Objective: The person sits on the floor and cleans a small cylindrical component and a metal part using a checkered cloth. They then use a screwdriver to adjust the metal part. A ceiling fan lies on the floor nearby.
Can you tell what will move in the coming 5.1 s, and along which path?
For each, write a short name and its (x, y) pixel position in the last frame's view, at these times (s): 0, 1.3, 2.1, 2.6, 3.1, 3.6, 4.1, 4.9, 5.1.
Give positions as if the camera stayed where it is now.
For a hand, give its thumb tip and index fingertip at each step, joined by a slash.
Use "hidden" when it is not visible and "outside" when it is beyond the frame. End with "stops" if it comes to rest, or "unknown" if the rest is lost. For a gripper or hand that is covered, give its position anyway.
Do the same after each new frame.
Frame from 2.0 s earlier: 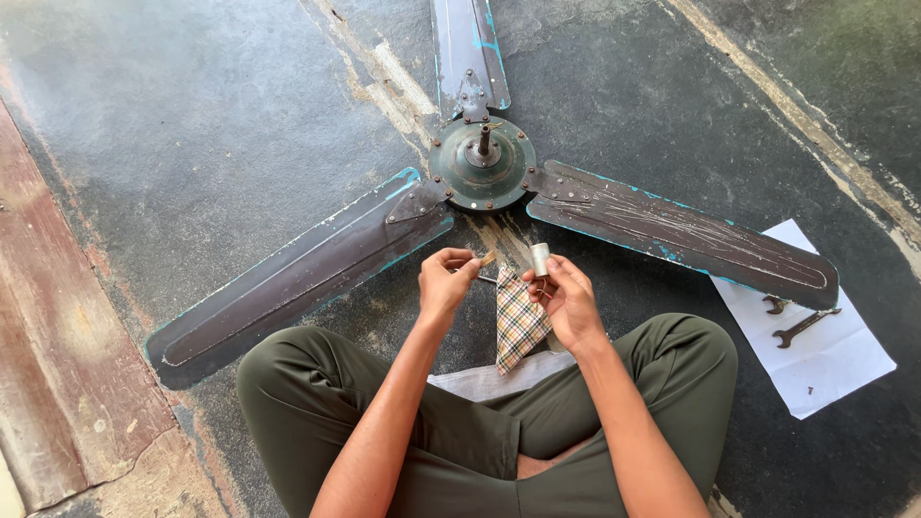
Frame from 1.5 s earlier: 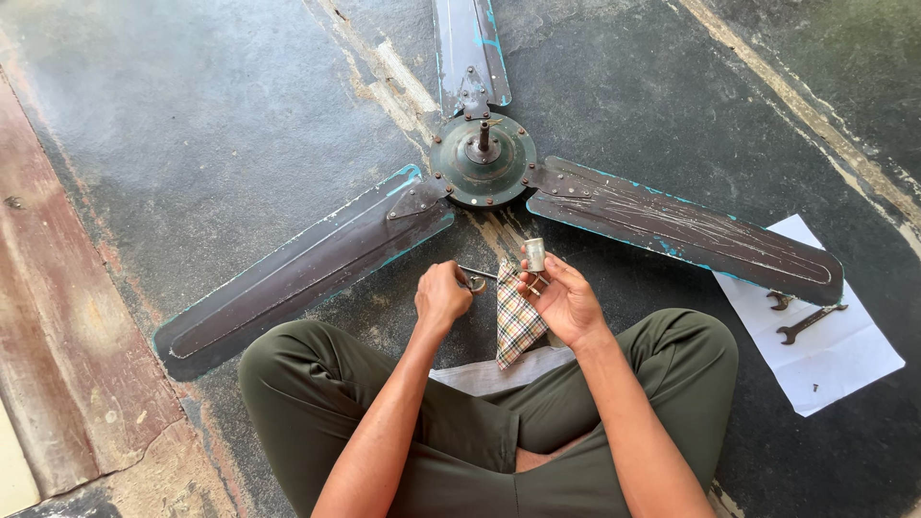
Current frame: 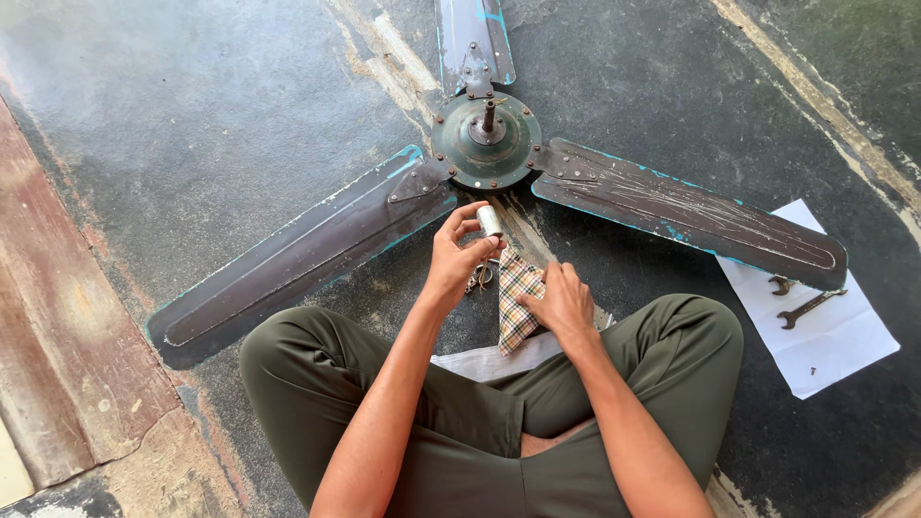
small white cylindrical capacitor with wires: (489, 222) (519, 249) (521, 254) (521, 253) (514, 246) (514, 256) (512, 244) (515, 253) (525, 249)
checkered cloth: (518, 299) (538, 254) (537, 266) (539, 281) (532, 269) (534, 244) (543, 275) (542, 237) (535, 281)
left hand: (495, 239)/(486, 203) (518, 261)/(525, 234) (517, 266)/(526, 241) (520, 270)/(524, 242) (519, 263)/(518, 228) (517, 268)/(522, 234) (510, 265)/(515, 227) (515, 266)/(522, 232) (515, 258)/(522, 229)
right hand: (518, 300)/(546, 280) (536, 255)/(530, 239) (539, 258)/(526, 238) (559, 251)/(552, 230) (537, 266)/(524, 248) (534, 265)/(518, 247) (566, 249)/(565, 227) (541, 263)/(525, 240) (546, 252)/(535, 231)

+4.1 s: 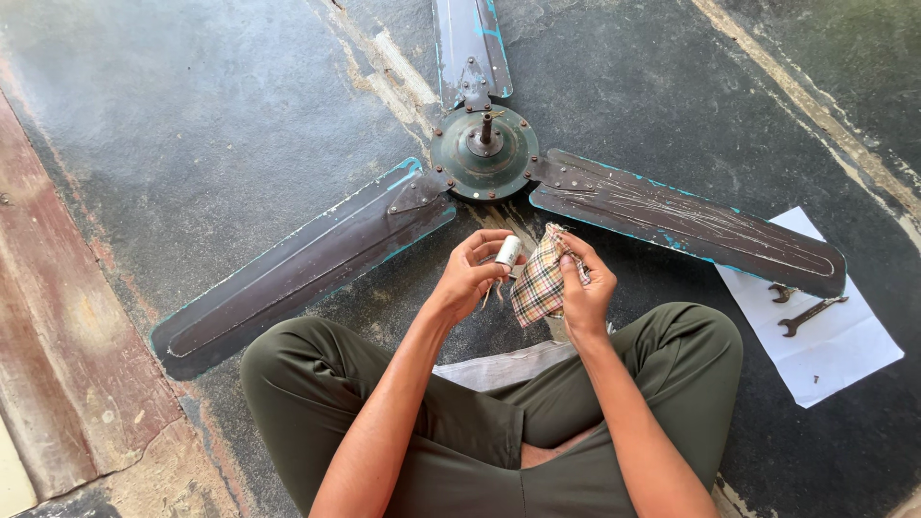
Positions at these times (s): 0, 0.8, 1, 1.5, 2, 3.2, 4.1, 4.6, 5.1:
checkered cloth: (538, 282) (536, 244) (529, 287) (537, 284) (530, 284) (529, 285) (525, 290) (526, 287) (522, 294)
right hand: (562, 256)/(560, 235) (536, 270)/(519, 248) (541, 259)/(530, 238) (561, 253)/(559, 233) (541, 264)/(528, 243) (542, 269)/(534, 250) (532, 275)/(516, 252) (538, 272)/(521, 249) (530, 276)/(521, 251)

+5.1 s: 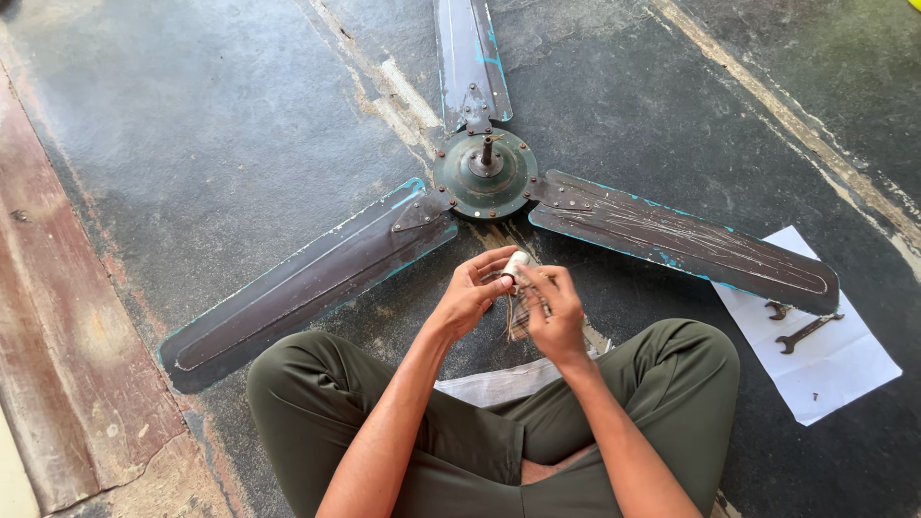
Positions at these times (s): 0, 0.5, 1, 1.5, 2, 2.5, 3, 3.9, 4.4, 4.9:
checkered cloth: (521, 308) (529, 286) (532, 304) (525, 303) (525, 302) (537, 304) (523, 286) (513, 317) (535, 290) (515, 289)
left hand: (512, 282)/(514, 249) (511, 285)/(518, 257) (512, 283)/(516, 253) (511, 285)/(516, 262) (508, 283)/(516, 263) (516, 286)/(514, 264) (513, 288)/(499, 254) (524, 287)/(514, 259) (513, 285)/(510, 266) (509, 286)/(507, 271)
right hand: (529, 291)/(520, 266) (528, 292)/(512, 267) (550, 275)/(549, 257) (536, 287)/(525, 263) (536, 291)/(522, 269) (550, 279)/(544, 256) (528, 290)/(518, 266) (520, 288)/(518, 277) (536, 282)/(545, 254) (524, 291)/(511, 273)

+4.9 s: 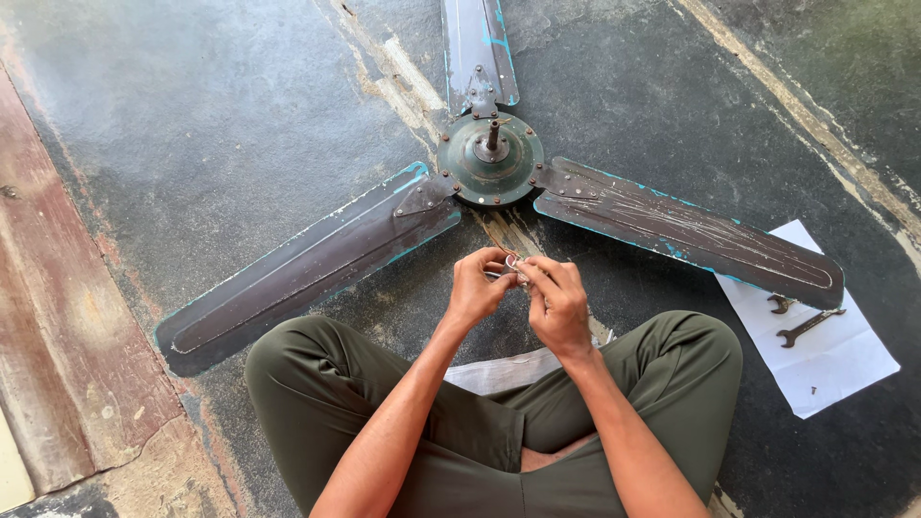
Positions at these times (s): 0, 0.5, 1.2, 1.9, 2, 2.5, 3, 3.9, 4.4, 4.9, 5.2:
checkered cloth: (524, 278) (534, 296) (539, 295) (535, 291) (536, 290) (533, 294) (543, 295) (534, 305) stops
right hand: (533, 280)/(520, 261) (549, 272)/(538, 254) (555, 267)/(551, 252) (544, 276)/(533, 257) (547, 274)/(536, 254) (544, 277)/(530, 259) (556, 265)/(555, 250) (542, 270)/(543, 260) (539, 273)/(541, 264) (539, 273)/(541, 265) (552, 268)/(549, 259)

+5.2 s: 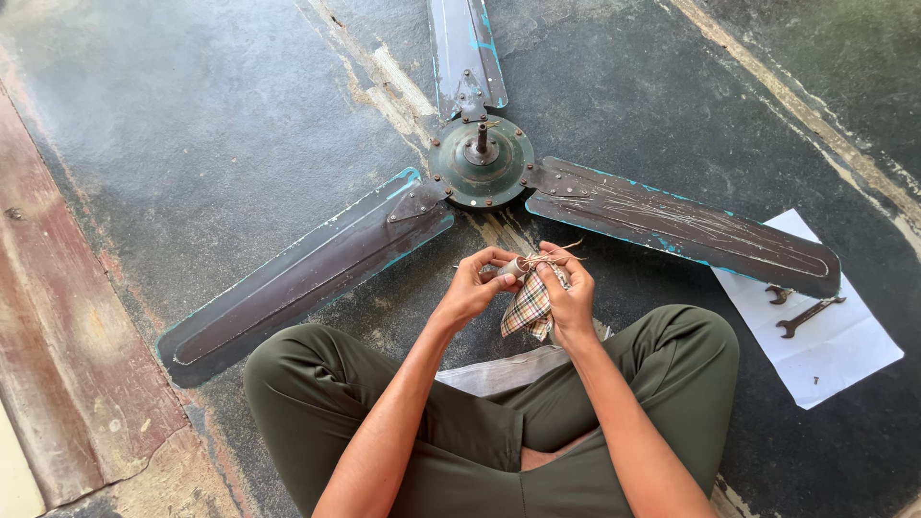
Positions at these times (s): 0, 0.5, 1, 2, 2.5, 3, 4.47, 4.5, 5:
checkered cloth: (528, 304) (533, 308) (533, 309) (533, 283) (544, 286) (538, 279) (537, 282) (537, 282) (549, 303)
right hand: (542, 267)/(540, 258) (532, 270)/(533, 263) (531, 274)/(530, 267) (521, 275)/(522, 257) (547, 268)/(545, 253) (535, 275)/(530, 261) (522, 278)/(523, 263) (521, 278)/(523, 263) (533, 281)/(539, 264)

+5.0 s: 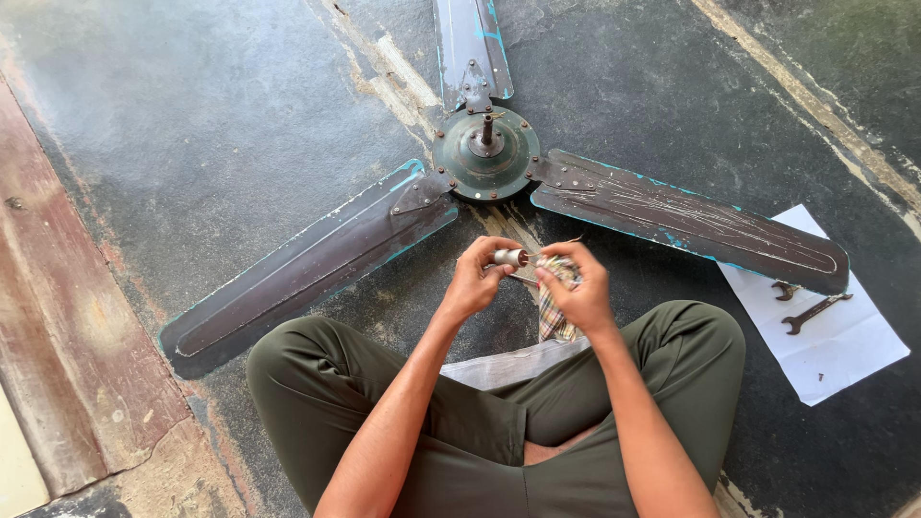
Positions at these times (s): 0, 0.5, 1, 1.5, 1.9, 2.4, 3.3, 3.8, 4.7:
checkered cloth: (555, 295) (558, 269) (549, 277) (546, 286) (538, 279) (582, 284) (545, 281) (546, 261) (540, 249)
left hand: (509, 268)/(518, 250) (514, 271)/(518, 250) (512, 271)/(517, 250) (512, 271)/(518, 251) (513, 266)/(517, 252) (506, 250)/(519, 244) (517, 258)/(528, 271) stops
right hand: (539, 273)/(546, 256) (547, 264)/(549, 251) (538, 266)/(535, 257) (540, 266)/(533, 258) (542, 265)/(534, 258) (589, 247)/(586, 239) (567, 249)/(560, 249) (563, 254)/(564, 246) (548, 261)/(544, 248)

